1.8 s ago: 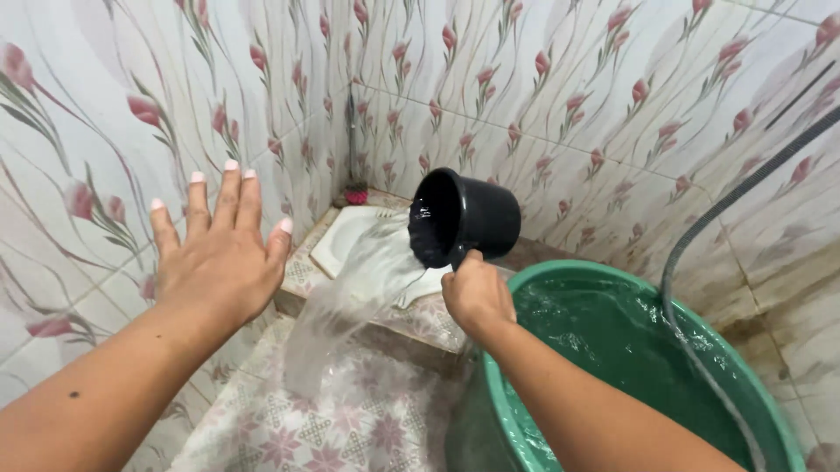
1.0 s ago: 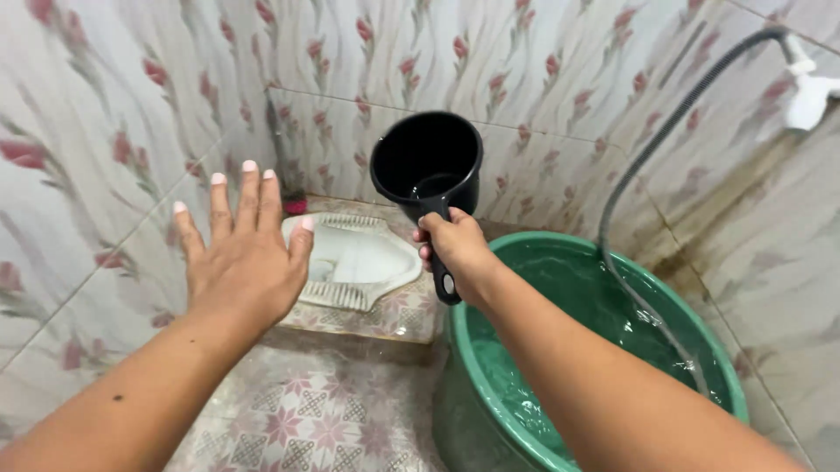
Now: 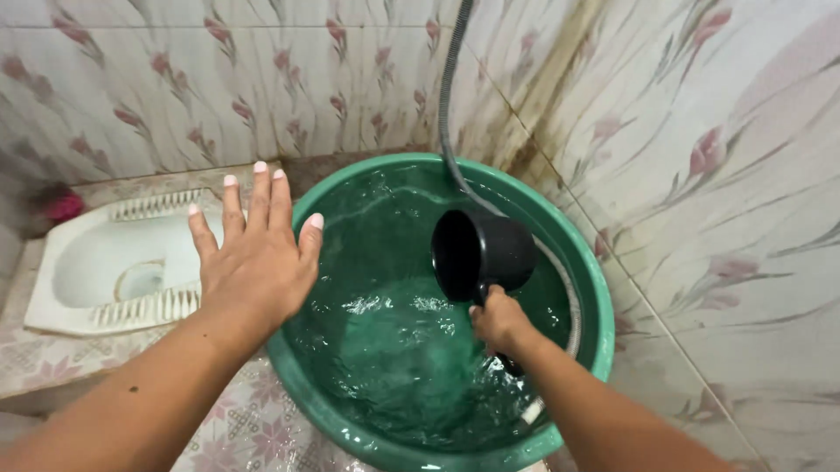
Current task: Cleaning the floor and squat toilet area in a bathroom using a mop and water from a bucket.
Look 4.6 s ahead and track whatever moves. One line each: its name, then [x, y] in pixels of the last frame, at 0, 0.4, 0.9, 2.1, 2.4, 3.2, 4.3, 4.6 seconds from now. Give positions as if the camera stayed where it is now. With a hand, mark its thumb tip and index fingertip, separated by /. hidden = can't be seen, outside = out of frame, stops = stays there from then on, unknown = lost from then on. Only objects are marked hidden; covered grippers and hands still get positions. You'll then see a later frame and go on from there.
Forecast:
black plastic water dipper: [483, 254] [480, 264] [484, 276] hidden hidden hidden hidden hidden
left hand: [315, 223]/[274, 174] [371, 229]/[339, 183] [369, 201]/[346, 145] unknown
right hand: [471, 311]/[485, 297] [484, 346]/[488, 317] [496, 317]/[481, 331] unknown

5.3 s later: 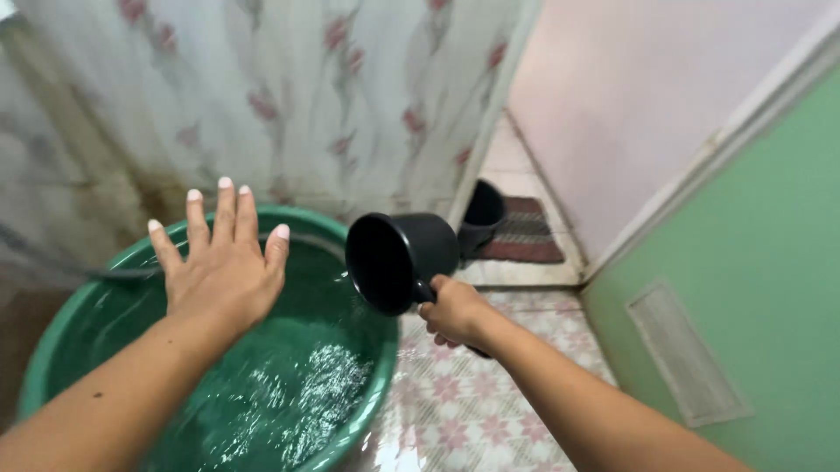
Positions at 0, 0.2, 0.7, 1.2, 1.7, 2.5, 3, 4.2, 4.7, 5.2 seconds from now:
black plastic water dipper: [402, 260] [323, 256] [278, 302] [301, 276] [592, 267] outside outside [413, 155] [267, 218] [238, 307]
left hand: [279, 233]/[241, 188] [167, 245]/[128, 203] [88, 283]/[58, 243] [176, 255]/[148, 212] [506, 221]/[474, 171] [818, 270]/[780, 212] [747, 243]/[704, 188] [204, 200]/[136, 137] [70, 336]/outside outside
right hand: [422, 307]/[427, 304] [344, 315]/[352, 296] [292, 372]/[297, 353] [334, 324]/[324, 344] [632, 317]/[636, 335] outside outside [443, 213]/[448, 224] [306, 256]/[313, 257] [281, 340]/[278, 328]

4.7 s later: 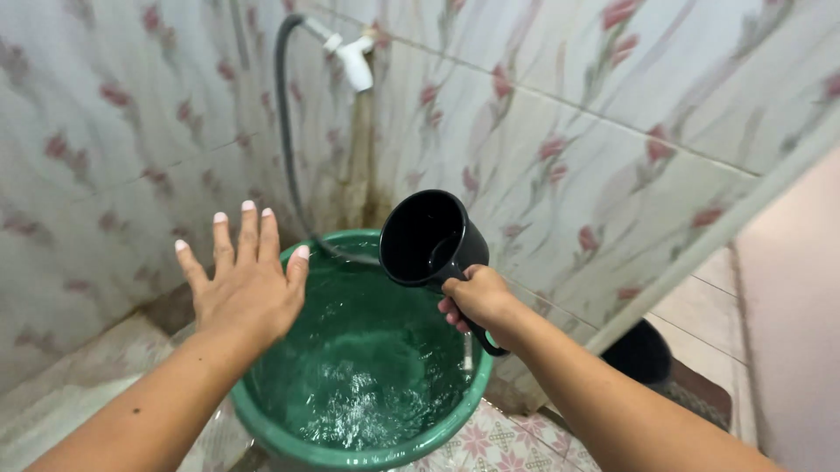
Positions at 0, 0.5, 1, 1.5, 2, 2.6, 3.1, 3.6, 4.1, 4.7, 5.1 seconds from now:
black plastic water dipper: [433, 241] [376, 298] [342, 328] [308, 362] outside outside outside [272, 303] [272, 340] [214, 326] [94, 287]
left hand: [300, 250]/[261, 209] [236, 352]/[178, 319] [209, 402]/[144, 377] outside unknown
right hand: [445, 283]/[449, 287] [390, 341]/[392, 331] [370, 393]/[366, 368] [345, 401]/[345, 413] outside outside [16, 303]/[34, 246] [298, 346]/[302, 326] [322, 392]/[314, 370] [253, 362]/[255, 382] [93, 358]/[116, 366]

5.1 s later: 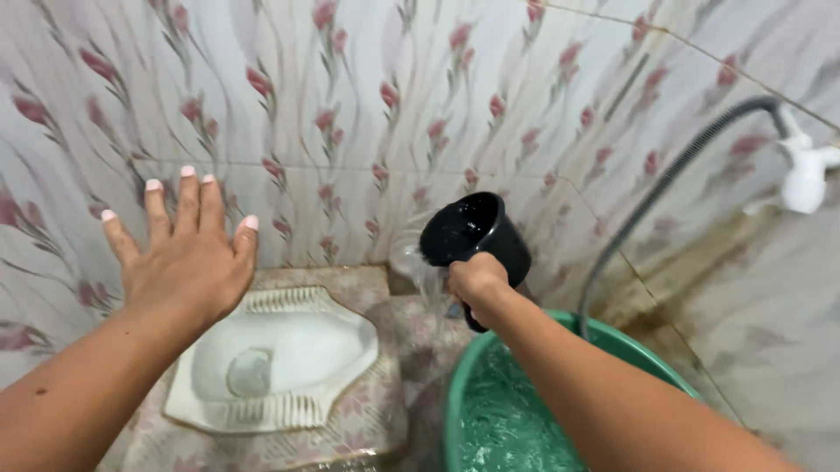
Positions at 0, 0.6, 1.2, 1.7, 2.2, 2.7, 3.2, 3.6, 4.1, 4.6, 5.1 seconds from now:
black plastic water dipper: [478, 241] [431, 169] [420, 167] [506, 227] [530, 315] [503, 346] [474, 287] [275, 215] [242, 244] [9, 326] outside
left hand: [247, 222]/[204, 177] [203, 229]/[164, 185] [255, 235]/[212, 195] [363, 250]/[326, 209] [386, 286]/[355, 245] [367, 300]/[335, 258] [240, 308]/[206, 233] outside unknown
right hand: [454, 277]/[457, 289] [415, 217]/[432, 215] [451, 243]/[451, 227] [509, 270]/[522, 268] [521, 377]/[533, 355] [503, 375]/[498, 392] [505, 345]/[512, 358] [306, 301]/[347, 291] [296, 313]/[321, 341] [128, 438]/[205, 374] [123, 428]/outside

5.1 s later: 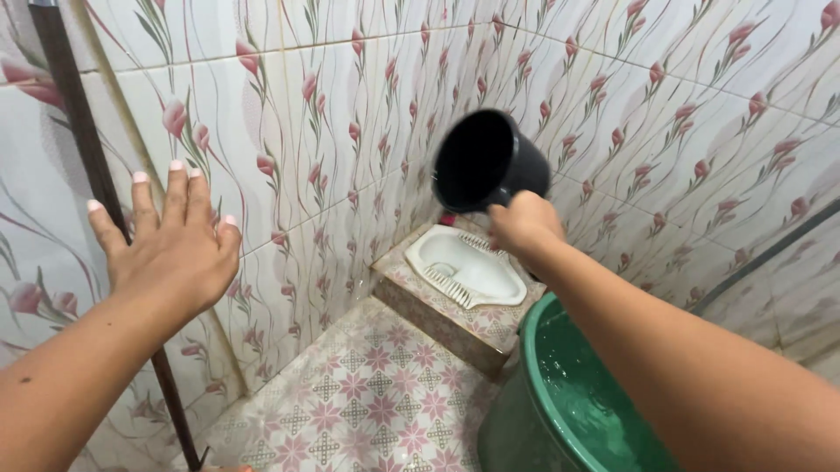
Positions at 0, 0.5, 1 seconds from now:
black plastic water dipper: [490, 164] [504, 177] [562, 230]
left hand: [225, 222]/[192, 172] [253, 226]/[216, 171] [273, 233]/[231, 178]
right hand: [493, 209]/[496, 236] [542, 241]/[543, 235] [579, 266]/[596, 270]

